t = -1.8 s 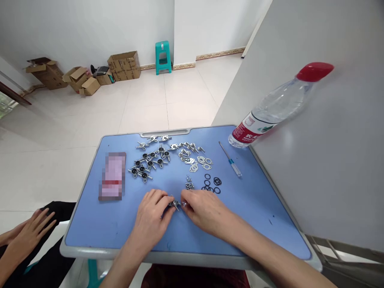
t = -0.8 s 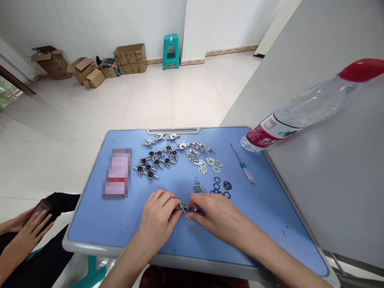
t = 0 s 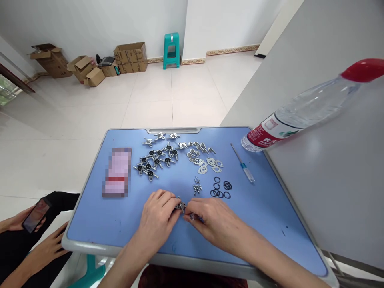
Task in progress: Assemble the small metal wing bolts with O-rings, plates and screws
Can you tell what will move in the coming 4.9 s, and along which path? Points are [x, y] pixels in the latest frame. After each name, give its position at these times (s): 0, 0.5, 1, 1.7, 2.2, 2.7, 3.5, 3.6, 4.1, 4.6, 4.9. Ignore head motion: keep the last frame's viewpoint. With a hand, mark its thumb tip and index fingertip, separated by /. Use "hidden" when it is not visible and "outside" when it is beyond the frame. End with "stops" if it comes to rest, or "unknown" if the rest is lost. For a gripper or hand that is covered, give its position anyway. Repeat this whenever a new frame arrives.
small purple-handled screwdriver: [196, 218] [206, 211] [212, 194] [202, 201] [196, 206] [193, 211] [201, 208] [202, 216] [201, 202] [199, 201] [198, 203]
right hand: [192, 214]/[195, 225] [207, 207]/[203, 217] [211, 192]/[206, 197] [204, 193]/[198, 196] [198, 203]/[187, 206] [198, 202]/[189, 209] [200, 203]/[189, 207] [204, 205]/[189, 210] [195, 205]/[192, 207] [198, 197]/[196, 207] [190, 203]/[189, 212]

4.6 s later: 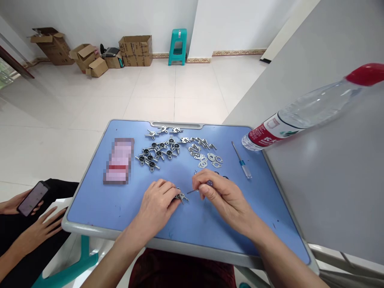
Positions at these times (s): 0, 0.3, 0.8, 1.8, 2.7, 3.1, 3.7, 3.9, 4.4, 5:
metal wing bolt assembly: [181, 196] [181, 196] [181, 196] [181, 196] [180, 197] [180, 196] [179, 190] [180, 189] [181, 188] [182, 193]
small purple-handled screwdriver: [200, 188] [199, 190] [198, 190] [192, 191] [187, 193] [189, 192] [192, 183] [192, 176] [215, 171] [214, 176]
left hand: [179, 197]/[181, 196] [178, 196]/[182, 195] [179, 196]/[182, 195] [178, 197]/[181, 196] [178, 196]/[180, 197] [178, 196]/[180, 195] [179, 202]/[178, 190] [177, 204]/[180, 196] [179, 192]/[191, 179] [181, 193]/[185, 192]
right hand: [199, 184]/[196, 194] [192, 189]/[189, 198] [191, 190]/[188, 199] [196, 192]/[180, 183] [191, 192]/[182, 190] [193, 188]/[184, 182] [192, 179]/[185, 180] [197, 171]/[190, 170] [220, 162]/[210, 159] [215, 171]/[206, 166]

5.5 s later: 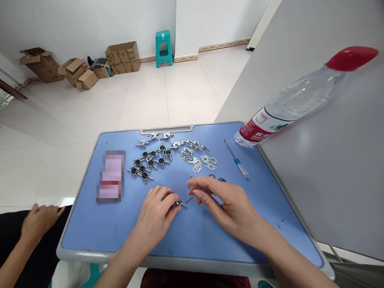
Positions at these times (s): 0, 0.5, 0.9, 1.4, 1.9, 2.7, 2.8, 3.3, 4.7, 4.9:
small purple-handled screwdriver: [197, 194] hidden hidden hidden hidden hidden hidden hidden [193, 187] [193, 191]
right hand: [199, 190]/[188, 188] [199, 187]/[190, 191] [196, 191]/[188, 193] [197, 189]/[189, 192] [201, 189]/[200, 196] [202, 189]/[199, 196] [202, 190]/[199, 196] [186, 200]/[183, 204] [191, 188]/[184, 189] [190, 189]/[187, 193]

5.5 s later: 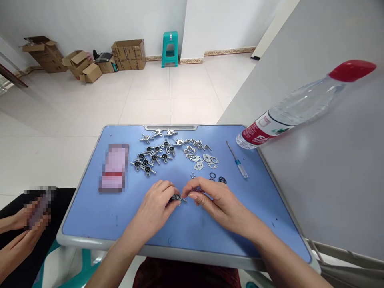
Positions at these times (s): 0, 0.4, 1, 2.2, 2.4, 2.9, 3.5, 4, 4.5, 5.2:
metal wing bolt assembly: [178, 198] [178, 198] [178, 198] [177, 198] [178, 197] [177, 197] [178, 197] [177, 197] [177, 197] [168, 201]
small purple-handled screwdriver: [195, 190] [194, 189] [193, 191] [184, 195] [184, 193] [184, 193] [182, 195] [183, 197] [181, 198] hidden
right hand: [190, 192]/[185, 196] [189, 191]/[183, 195] [189, 192]/[183, 197] [188, 195]/[175, 190] [191, 194]/[174, 185] [188, 194]/[176, 188] [187, 196]/[173, 189] [185, 198]/[172, 193] [184, 197]/[170, 192] [184, 205]/[159, 207]

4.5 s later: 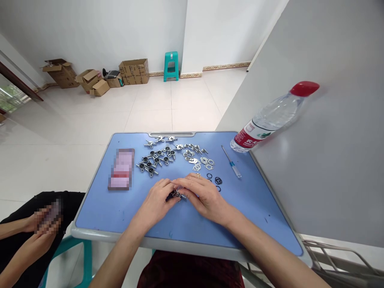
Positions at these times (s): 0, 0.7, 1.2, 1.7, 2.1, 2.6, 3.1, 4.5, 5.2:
metal wing bolt assembly: [178, 194] [170, 198] [174, 195] [171, 197] [171, 196] [172, 196] [171, 196] [173, 195] [175, 195]
right hand: [182, 189]/[170, 184] [182, 195]/[161, 195] [179, 190]/[166, 185] [174, 192]/[166, 194] [177, 191]/[162, 186] [176, 191]/[164, 190] [178, 196]/[164, 192] [178, 190]/[173, 193] [182, 189]/[169, 179]

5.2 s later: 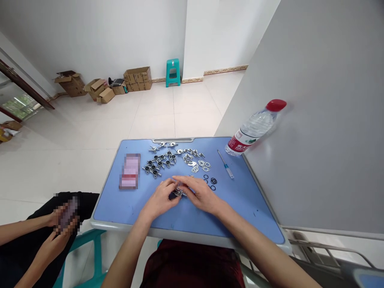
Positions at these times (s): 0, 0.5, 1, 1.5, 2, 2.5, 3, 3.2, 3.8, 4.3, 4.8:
right hand: [181, 187]/[171, 178] [177, 186]/[172, 189] [177, 186]/[169, 182] [179, 184]/[172, 185] [179, 186]/[171, 185] [180, 184]/[174, 185] [181, 184]/[177, 183] [181, 186]/[175, 185] [180, 185]/[176, 186] [180, 183]/[177, 185] [178, 186]/[181, 190]

